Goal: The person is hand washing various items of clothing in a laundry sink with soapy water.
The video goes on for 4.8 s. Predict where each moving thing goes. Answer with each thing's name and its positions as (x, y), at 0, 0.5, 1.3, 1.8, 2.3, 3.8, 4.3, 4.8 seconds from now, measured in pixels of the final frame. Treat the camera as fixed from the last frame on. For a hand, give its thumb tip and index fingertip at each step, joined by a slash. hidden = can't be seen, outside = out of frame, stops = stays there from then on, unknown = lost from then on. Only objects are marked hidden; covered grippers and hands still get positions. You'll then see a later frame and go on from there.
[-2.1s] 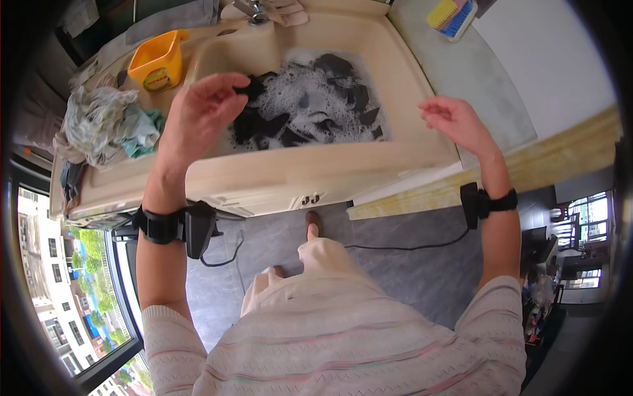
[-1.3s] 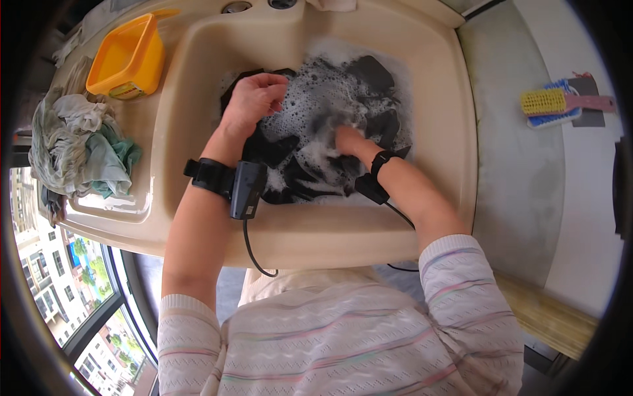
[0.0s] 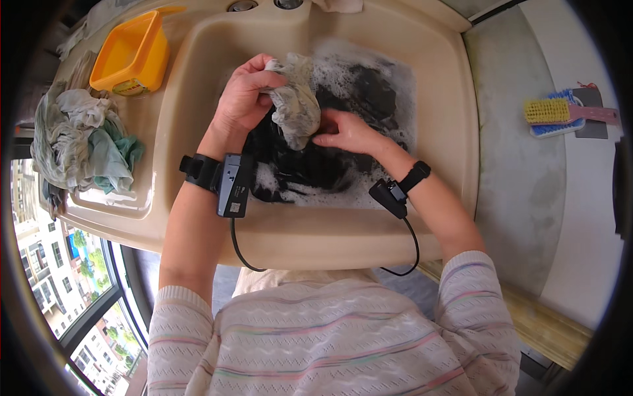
white garment with blue floral print: (296, 102) (334, 102) (340, 117) (350, 126) (319, 128) (341, 164) (344, 171) (332, 167)
left hand: (280, 79)/(273, 69) (307, 107)/(310, 89) (313, 102)/(322, 89) (314, 98)/(317, 72) (317, 90)/(333, 83) (326, 158)/(338, 150) (321, 158)/(325, 153) (315, 142)/(322, 133)
right hand: (319, 150)/(317, 128) (365, 91)/(352, 99) (383, 107)/(371, 96) (384, 102)/(372, 104) (348, 132)/(351, 123) (380, 154)/(373, 150) (372, 181)/(365, 177) (340, 164)/(348, 160)

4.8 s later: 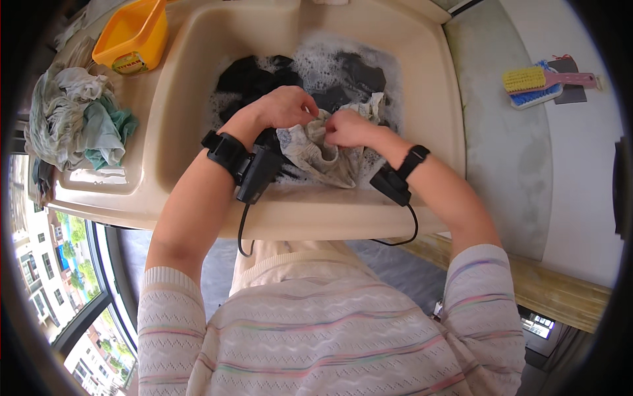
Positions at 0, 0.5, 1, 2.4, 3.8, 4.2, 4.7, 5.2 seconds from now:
white garment with blue floral print: (321, 147) (359, 117) (388, 120) (359, 51) (342, 58) (367, 66) (338, 104) (339, 114)
left hand: (305, 120)/(311, 114) (331, 105)/(323, 102) (294, 92)/(309, 80) outside (348, 5)/outside (335, 105)/(341, 93) (312, 51)/(322, 44) (289, 70)/(299, 79)
right hand: (330, 144)/(336, 142) (438, 69)/(432, 80) (481, 53)/(475, 58) (468, 35)/(459, 29) (420, 51)/(417, 33) (403, 24)/(390, 0) (356, 119)/(353, 108) (272, 93)/(279, 90)

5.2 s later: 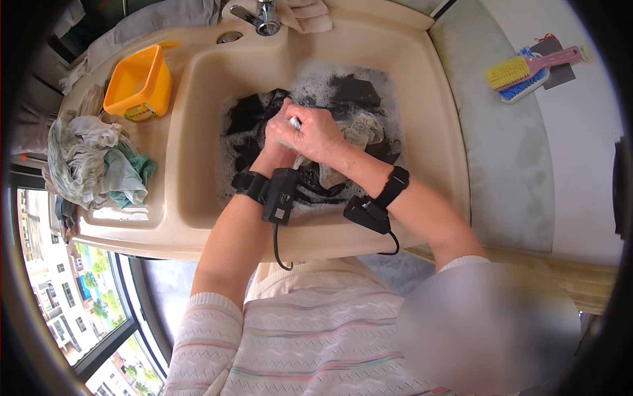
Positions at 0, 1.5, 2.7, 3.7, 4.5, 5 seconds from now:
white garment with blue floral print: (341, 139) (340, 137) (337, 131) (310, 121) (317, 128) (312, 128)
left hand: (291, 102)/(301, 109) (301, 93)/(313, 95) (304, 93)/(310, 89) (239, 74)/(227, 55) (276, 145)/(269, 141) (299, 115)/(294, 117)
right hand: (277, 127)/(284, 122) (359, 143)/(367, 144) (352, 109)/(354, 114) (375, 90)/(373, 81) (364, 107)/(363, 106) (338, 99)/(333, 95)

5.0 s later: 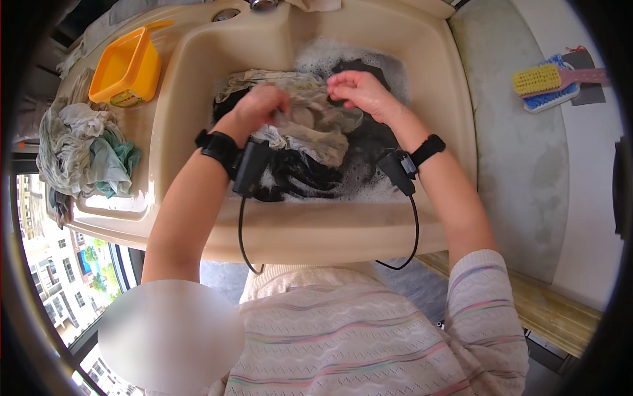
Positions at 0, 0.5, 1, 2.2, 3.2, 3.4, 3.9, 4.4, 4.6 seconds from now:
white garment with blue floral print: (305, 117) (286, 112) (313, 90) (317, 79) (321, 78) (339, 95) (306, 98) (309, 118) (316, 120)
left hand: (290, 102)/(286, 104) (263, 119)/(259, 103) (258, 127)/(253, 130) (235, 51)/(243, 43) (247, 58)/(258, 53) (275, 103)/(270, 93) (261, 70)/(276, 64) (282, 94)/(294, 90) (259, 98)/(271, 96)
right hand: (333, 85)/(329, 81) (309, 94)/(309, 93) (449, 2)/outside (402, 44)/(394, 40) (410, 50)/(401, 41) (400, 63)/(390, 54) (346, 84)/(333, 75) (284, 77)/(293, 85) (256, 106)/(270, 114)

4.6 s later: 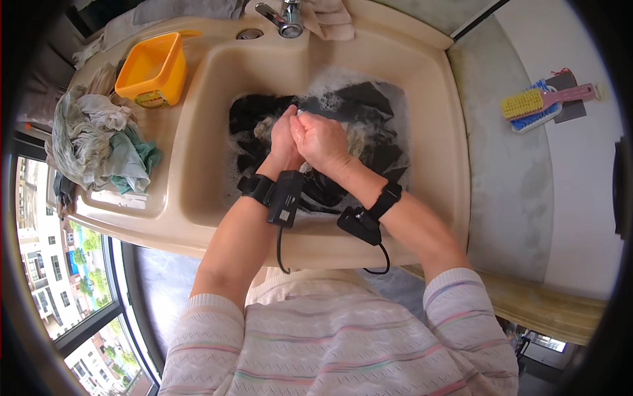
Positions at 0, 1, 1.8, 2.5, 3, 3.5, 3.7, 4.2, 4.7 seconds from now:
white garment with blue floral print: (341, 139) (331, 137) (356, 123) (379, 91) (363, 63) (310, 124) (288, 119) (300, 126) (295, 125)
left hand: (293, 112)/(304, 112) (322, 102)/(336, 104) (313, 81)/(346, 93) (324, 113)/(322, 104) (313, 98)/(328, 121) (250, 74)/(270, 63) (243, 76)/(267, 65) (267, 88)/(295, 84) (262, 87)/(293, 83)
right hand: (292, 119)/(301, 128) (336, 91)/(339, 105) (381, 83)/(372, 83) (411, 36)/(407, 27) outside (362, 201)/(343, 189) (332, 130)/(322, 132) (162, 71)/(170, 69) (190, 20)/(192, 30)

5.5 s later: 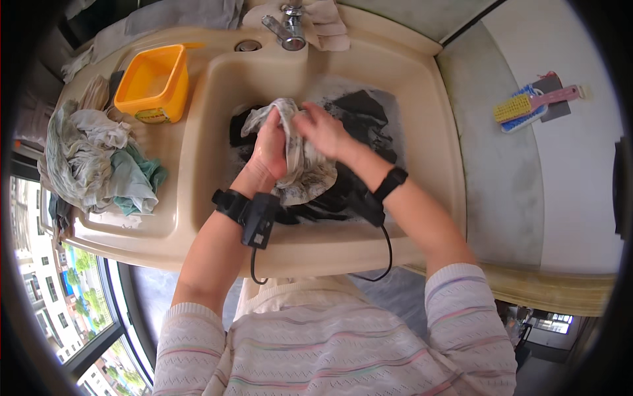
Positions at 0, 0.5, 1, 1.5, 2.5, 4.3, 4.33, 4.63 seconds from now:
white garment with blue floral print: (297, 153) (313, 154) (311, 166) (317, 161) (300, 182) (304, 177) (310, 172) (324, 146)
left hand: (274, 105)/(304, 108) (285, 114)/(306, 115) (289, 123)/(301, 123) (317, 123)/(327, 131) (286, 130)/(297, 130) (289, 123)/(299, 126) (296, 121)/(307, 125) (304, 157)/(292, 141)
right hand: (296, 120)/(302, 110) (340, 134)/(329, 130) (292, 116)/(299, 120) (326, 121)/(321, 116) (284, 132)/(290, 134) (291, 125)/(297, 125) (299, 121)/(306, 121) (355, 90)/(353, 106)

